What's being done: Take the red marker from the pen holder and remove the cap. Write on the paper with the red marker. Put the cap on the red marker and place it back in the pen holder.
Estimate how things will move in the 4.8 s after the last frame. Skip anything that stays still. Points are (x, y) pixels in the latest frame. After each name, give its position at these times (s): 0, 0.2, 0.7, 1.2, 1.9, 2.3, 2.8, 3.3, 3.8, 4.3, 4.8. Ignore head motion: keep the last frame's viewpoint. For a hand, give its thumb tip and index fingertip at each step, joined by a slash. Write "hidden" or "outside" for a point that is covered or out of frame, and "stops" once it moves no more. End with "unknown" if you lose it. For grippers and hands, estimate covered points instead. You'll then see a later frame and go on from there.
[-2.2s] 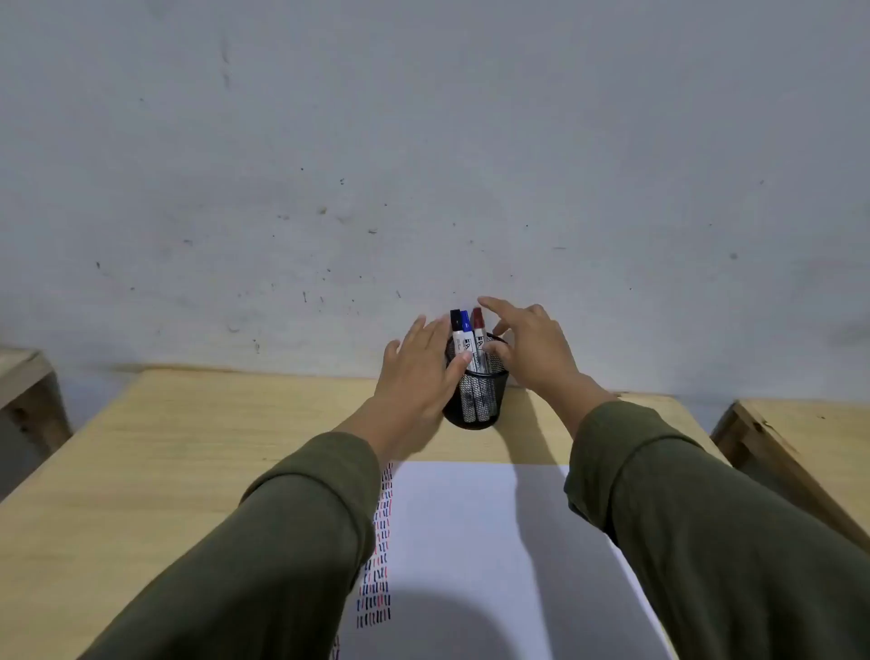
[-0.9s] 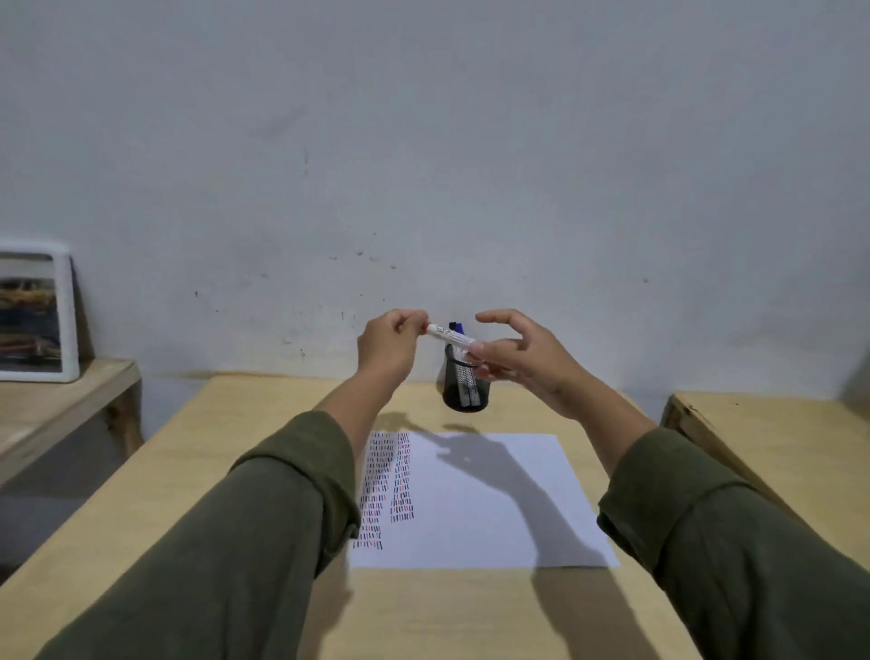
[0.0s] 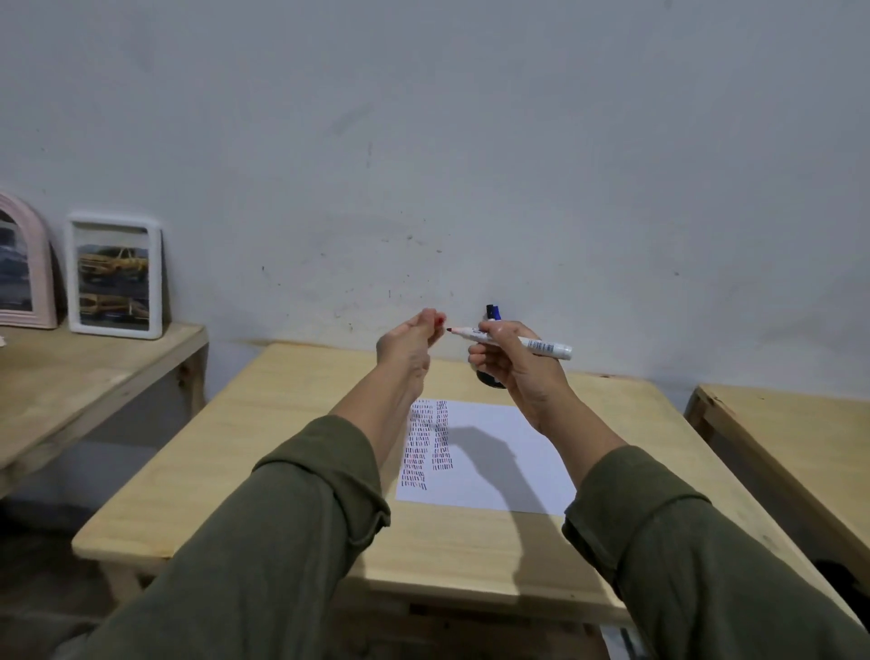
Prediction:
red marker: (514, 343) (511, 381) (502, 448) (485, 447) (497, 436) (503, 378) (513, 357) (501, 344) (526, 312) (518, 319) (512, 340)
red marker cap: (439, 323) (430, 346) (409, 398) (391, 445) (415, 398) (431, 369) (458, 352) (452, 332) (528, 268) (523, 286) (512, 311)
left hand: (436, 310)/(444, 311) (407, 356)/(403, 356) (399, 444)/(396, 437) (415, 470)/(391, 456) (396, 434)/(400, 427) (424, 360)/(435, 366) (453, 340)/(461, 352) (450, 328)/(453, 325) (494, 304)/(487, 297) (497, 327)/(481, 318) (497, 332)/(486, 320)
right hand: (492, 325)/(483, 330) (487, 367)/(478, 365) (466, 446)/(464, 444) (454, 453)/(447, 457) (461, 437)/(458, 438) (469, 373)/(462, 368) (472, 353)/(466, 346) (493, 340)/(485, 331) (524, 307)/(538, 275) (517, 312)/(517, 273) (513, 316)/(498, 294)

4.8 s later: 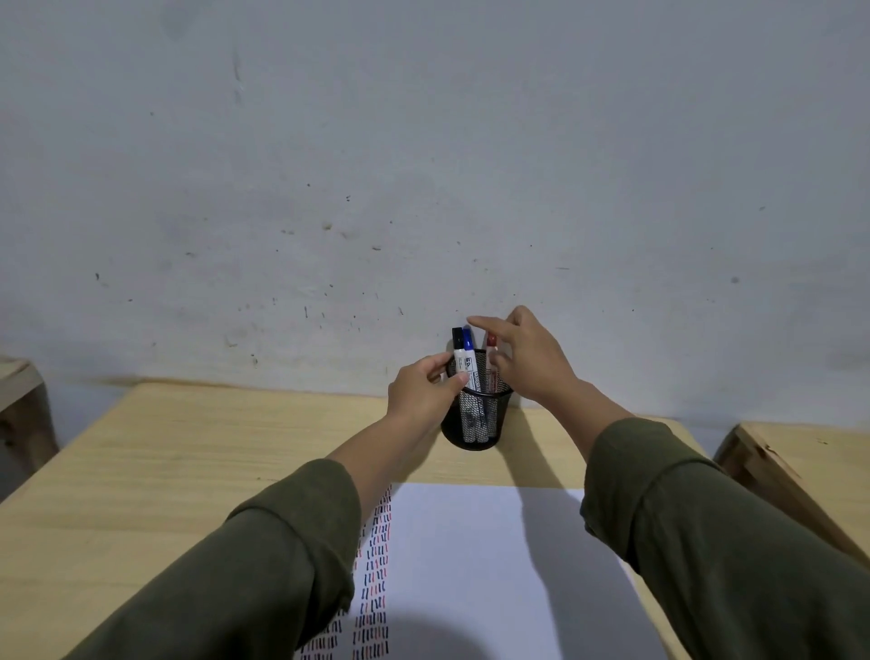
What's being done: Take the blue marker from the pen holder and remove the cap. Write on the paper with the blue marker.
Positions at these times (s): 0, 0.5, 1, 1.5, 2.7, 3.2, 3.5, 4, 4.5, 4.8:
blue marker: (474, 382) (479, 385) (510, 347) (491, 431) (501, 599) (467, 645) (462, 659) outside outside outside
blue marker cap: (468, 337) (475, 345) (483, 278) (398, 392) (267, 471) (269, 598) (273, 598) (271, 610) stops
left hand: (467, 376)/(452, 352) (470, 375)/(451, 355) (461, 296)/(462, 281) (401, 346)/(406, 365) (297, 456)/(306, 470) (289, 594)/(279, 596) (292, 599)/(279, 578) outside/(247, 592) outside/(245, 581) outside/(246, 584)
right hand: (493, 345)/(471, 312) (472, 362)/(470, 334) (489, 298)/(519, 265) (564, 410)/(501, 394) (440, 516)/(421, 535) (414, 598)/(402, 597) (408, 621)/(399, 607) (393, 659)/outside outside outside

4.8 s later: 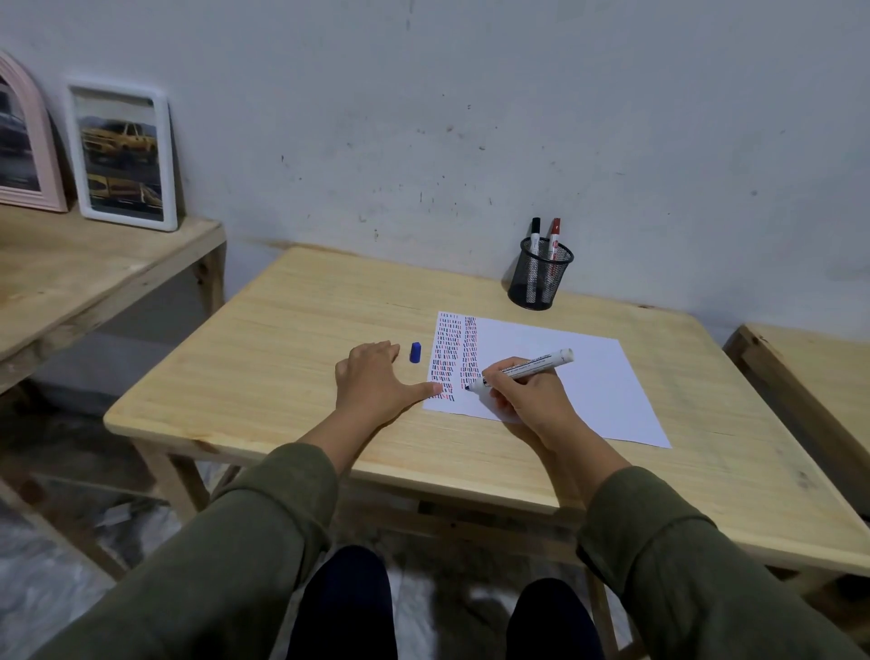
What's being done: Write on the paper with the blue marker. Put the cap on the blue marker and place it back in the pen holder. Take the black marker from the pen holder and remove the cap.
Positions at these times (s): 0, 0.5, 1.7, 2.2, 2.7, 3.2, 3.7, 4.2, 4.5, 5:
blue marker: (521, 372) (532, 364) (585, 276) (552, 264) (593, 210) (559, 232) (544, 258) stops
blue marker cap: (415, 352) (416, 346) (521, 274) (500, 245) (614, 164) (565, 200) (546, 226) stops
black marker: (533, 259) (533, 259) (533, 259) (533, 259) (533, 259) (533, 259) (533, 259) (546, 257) (567, 200) (573, 260)
black marker cap: (536, 225) (536, 225) (536, 225) (536, 225) (536, 225) (536, 225) (536, 225) (554, 224) (585, 149) (538, 204)
left hand: (441, 382)/(395, 345) (418, 343)/(422, 328) (522, 260)/(518, 266) (504, 240)/(493, 230) (538, 200)/(530, 196) (538, 248)/(527, 235) (534, 253)/(525, 237) (534, 240)/(523, 231) (544, 173)/(544, 172) (534, 204)/(544, 207)
right hand: (492, 376)/(485, 381) (502, 363)/(495, 360) (544, 271)/(534, 269) (582, 251)/(545, 253) (589, 211)/(617, 163) (556, 232)/(562, 185) (548, 238)/(540, 205) (548, 237)/(559, 213) (578, 166)/(602, 145) (555, 219)/(560, 214)

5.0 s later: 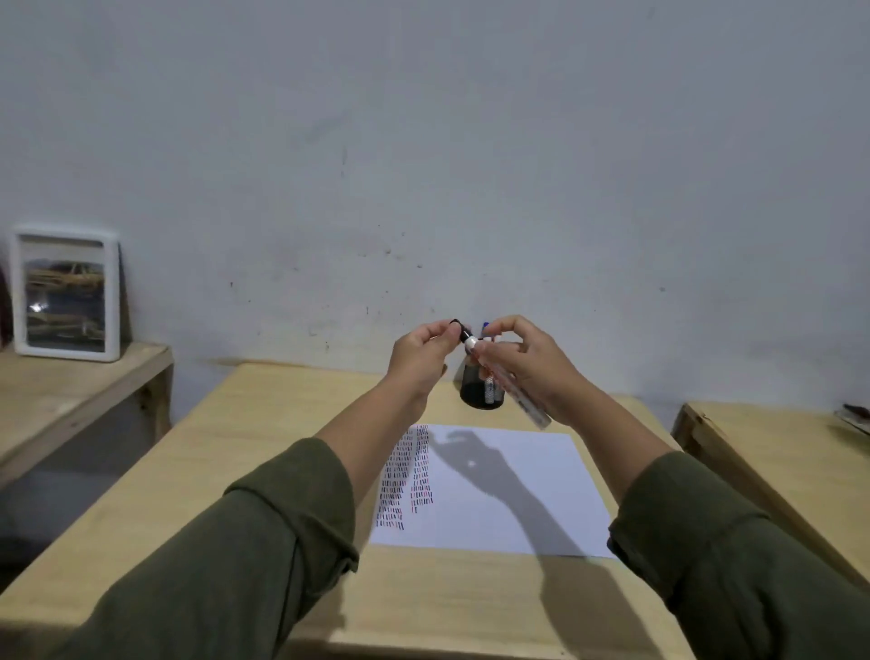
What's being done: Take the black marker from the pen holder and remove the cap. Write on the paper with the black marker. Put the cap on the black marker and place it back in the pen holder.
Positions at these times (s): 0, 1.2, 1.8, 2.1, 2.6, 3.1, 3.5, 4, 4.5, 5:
black marker: (502, 376) (489, 389) (484, 470) (479, 489) (476, 490) (469, 494) (477, 488) (474, 403) (486, 388) (488, 388)
black marker cap: (461, 329) (429, 377) (383, 447) (364, 476) (366, 481) (366, 481) (368, 481) (401, 402) (430, 387) (436, 374)
left hand: (459, 328)/(467, 331) (427, 363)/(436, 367) (376, 466)/(371, 466) (375, 475)/(366, 464) (394, 502)/(354, 453) (392, 501)/(354, 453) (372, 484)/(370, 462) (397, 388)/(399, 399) (427, 369)/(422, 387) (431, 372)/(433, 370)
right hand: (477, 344)/(483, 336) (460, 374)/(459, 384) (454, 458)/(448, 457) (447, 482)/(443, 475) (446, 494)/(439, 494) (438, 498)/(437, 505) (447, 491)/(442, 491) (440, 400)/(429, 395) (448, 385)/(437, 380) (452, 380)/(444, 367)

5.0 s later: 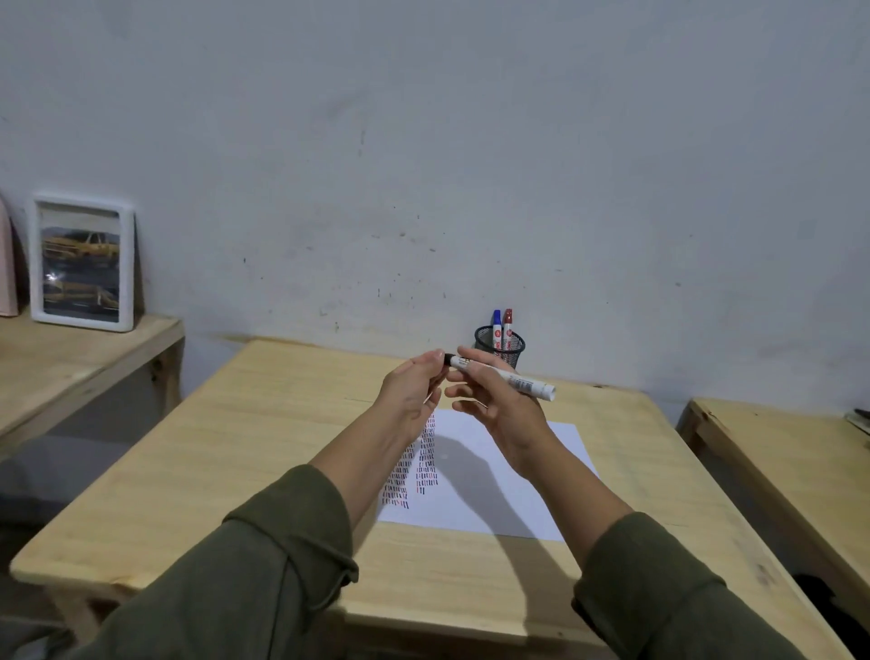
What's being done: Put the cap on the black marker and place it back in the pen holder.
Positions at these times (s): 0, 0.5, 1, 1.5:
black marker: (499, 376) (512, 333) (522, 304) (503, 339)
black marker cap: (447, 359) (497, 288) (539, 269) (509, 308)
left hand: (441, 357)/(444, 355) (487, 292)/(498, 285) (486, 335)/(469, 323) (486, 341)/(482, 325)
right hand: (464, 365)/(456, 352) (507, 321)/(496, 320) (521, 299)/(542, 259) (497, 332)/(509, 301)

